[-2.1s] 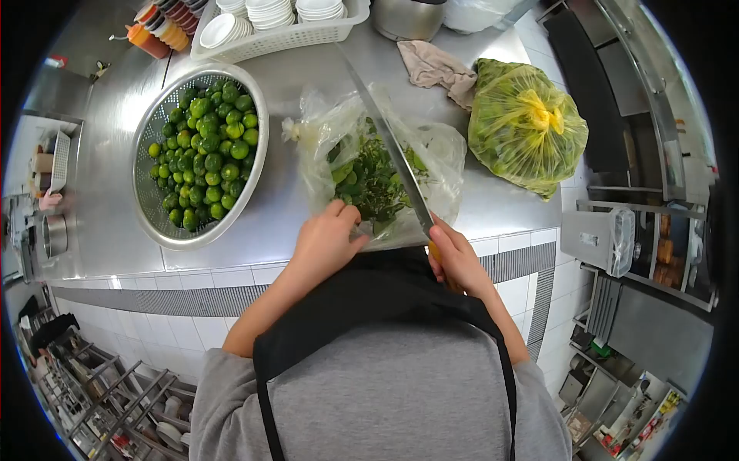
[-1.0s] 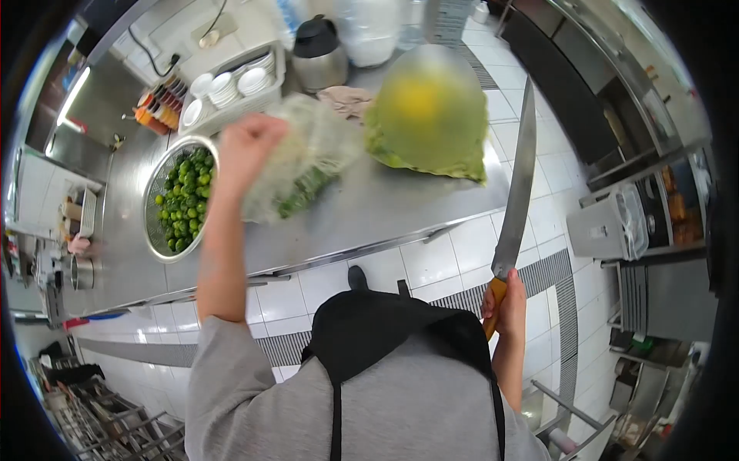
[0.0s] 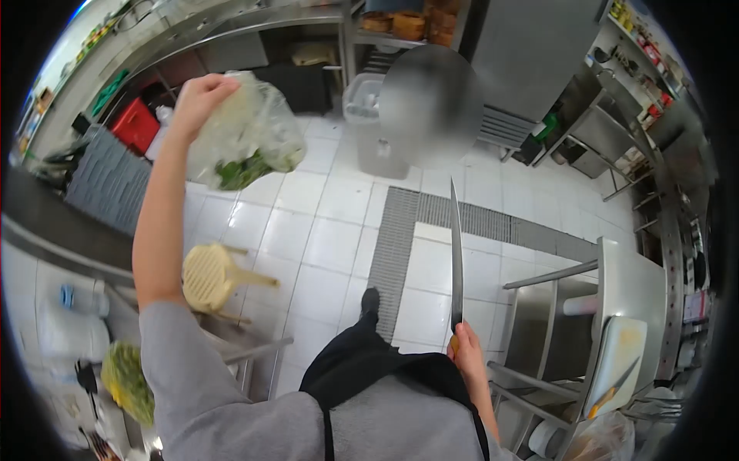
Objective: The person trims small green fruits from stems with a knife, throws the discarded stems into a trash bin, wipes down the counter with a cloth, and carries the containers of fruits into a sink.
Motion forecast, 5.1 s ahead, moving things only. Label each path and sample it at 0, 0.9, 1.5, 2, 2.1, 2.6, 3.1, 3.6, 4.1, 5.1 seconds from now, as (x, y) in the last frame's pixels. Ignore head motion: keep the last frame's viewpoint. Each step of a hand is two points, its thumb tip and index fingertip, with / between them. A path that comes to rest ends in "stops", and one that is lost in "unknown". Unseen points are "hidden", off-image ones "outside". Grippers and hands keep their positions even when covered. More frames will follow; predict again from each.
large knife with yellow handle: (457, 282) (424, 189) outside outside outside outside outside stops
clear plastic bag of stems and leaves: (246, 136) (401, 95) hidden hidden hidden hidden hidden hidden hidden hidden
beige cleaning cloth: (125, 400) (125, 400) (125, 400) (125, 400) (125, 400) (127, 393) (149, 444) (123, 459) outside (139, 425)
left hand: (233, 87)/(234, 89) (358, 273)/(346, 264) outside outside outside outside outside unknown
right hand: (459, 325)/(455, 315) (445, 214)/(440, 194) (326, 459)/(285, 450) outside outside (134, 408)/(131, 402) (155, 458)/(154, 451) (106, 455)/(109, 455) outside (134, 431)/(129, 423)

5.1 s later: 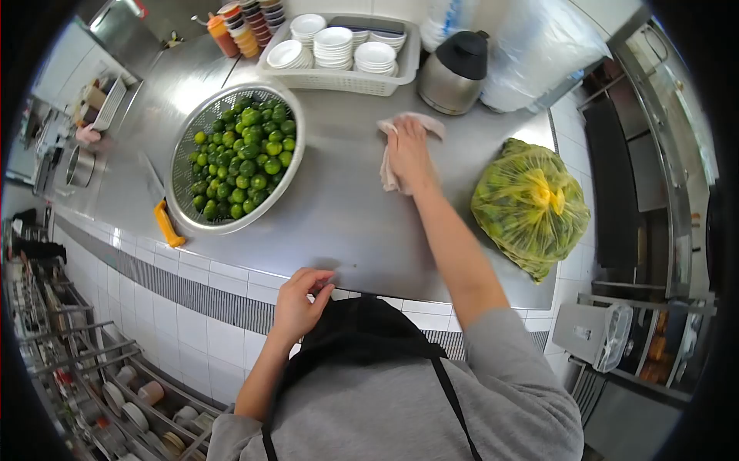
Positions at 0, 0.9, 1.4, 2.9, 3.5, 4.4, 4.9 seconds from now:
beige cleaning cloth: (404, 148) (426, 180) (285, 129) (491, 267) (453, 257) (271, 276) (102, 242)
metal colander of green fruits: (236, 158) (238, 156) (129, 171) (283, 181) (303, 172) (294, 166) (294, 166)
left hand: (331, 285)/(331, 275) (224, 216)/(224, 213) (113, 267)/(115, 240) (219, 228)/(232, 218) (226, 224)/(250, 217) (138, 335)/(143, 323) (105, 330)/(109, 322)
right hand: (389, 133)/(394, 119) (412, 200)/(429, 172) (262, 141)/(261, 136) (482, 274)/(500, 260) (427, 257)/(440, 232) (268, 292)/(267, 271) (95, 233)/(96, 223)

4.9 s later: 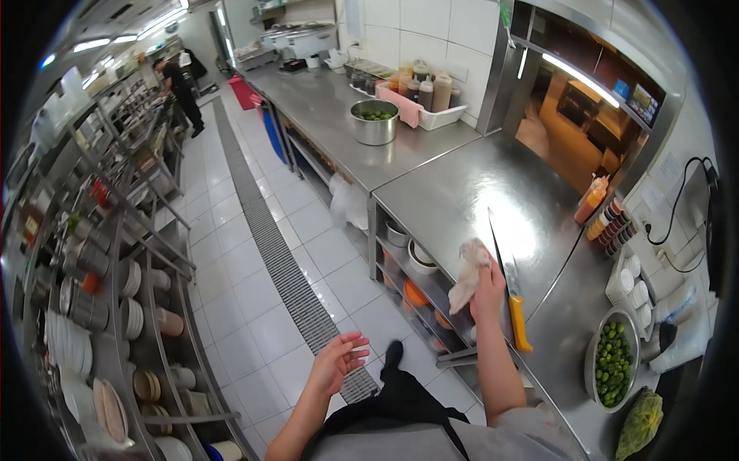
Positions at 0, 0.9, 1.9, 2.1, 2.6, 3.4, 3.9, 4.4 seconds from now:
beige cleaning cloth: (469, 272) (377, 180) (369, 379) (347, 454) outside outside hidden hidden
metal colander of green fruits: (613, 360) (613, 360) (613, 360) (613, 360) (611, 364) hidden hidden outside
steel pot of green fruits: (374, 121) (376, 121) (441, 384) outside outside hidden hidden hidden
left hand: (349, 342)/(358, 335) (364, 115)/(363, 128) (419, 347)/(440, 355) (487, 416)/(486, 414) (594, 357)/(595, 356) outside outside outside
right hand: (484, 262)/(481, 249) (386, 189)/(379, 185) (403, 388)/(410, 388) outside outside unknown

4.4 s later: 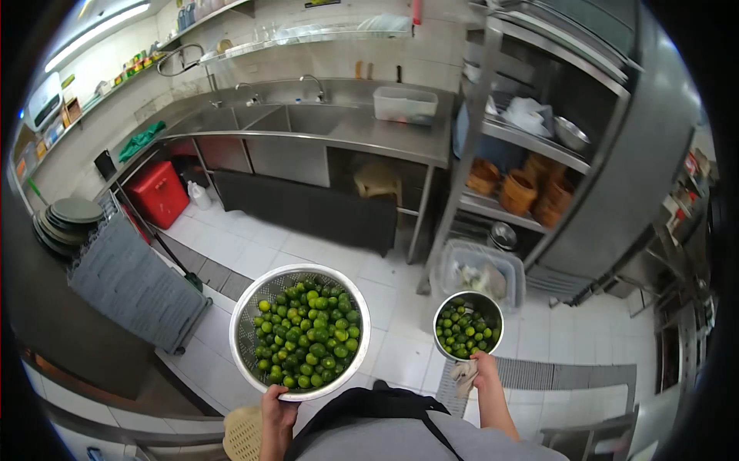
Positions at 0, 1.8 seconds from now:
beige cleaning cloth: (464, 376) (353, 431)
metal colander of green fruits: (300, 332) (335, 285)
steel pot of green fruits: (468, 326) (402, 394)
left hand: (284, 389)/(287, 370) (309, 317)/(311, 307)
right hand: (472, 354)/(469, 352) (362, 460)/(377, 446)

